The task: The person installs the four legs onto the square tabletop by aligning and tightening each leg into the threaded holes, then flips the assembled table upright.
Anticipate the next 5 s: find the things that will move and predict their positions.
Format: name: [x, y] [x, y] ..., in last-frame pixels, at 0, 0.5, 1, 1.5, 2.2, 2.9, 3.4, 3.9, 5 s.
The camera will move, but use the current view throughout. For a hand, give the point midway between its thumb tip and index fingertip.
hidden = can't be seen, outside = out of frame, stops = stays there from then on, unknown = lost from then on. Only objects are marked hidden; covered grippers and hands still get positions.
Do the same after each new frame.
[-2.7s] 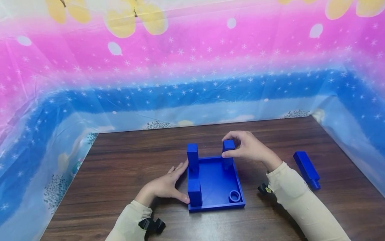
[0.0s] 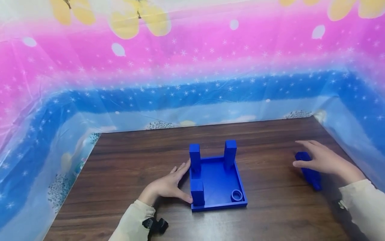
blue square table leg: [309, 170] [309, 170] [302, 167] [284, 164] [254, 163] [237, 179] [238, 185] stops
right hand: [285, 150] [291, 159] [286, 156] [265, 151] [236, 150] [223, 169] [225, 176] [229, 176] [233, 169]

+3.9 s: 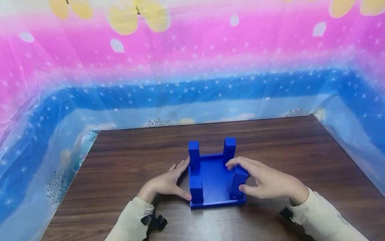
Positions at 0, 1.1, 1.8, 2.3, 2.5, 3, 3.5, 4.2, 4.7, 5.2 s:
right hand: [228, 173] [233, 167] [232, 168] [232, 168] [231, 168] [233, 169] [235, 166] [234, 167] stops

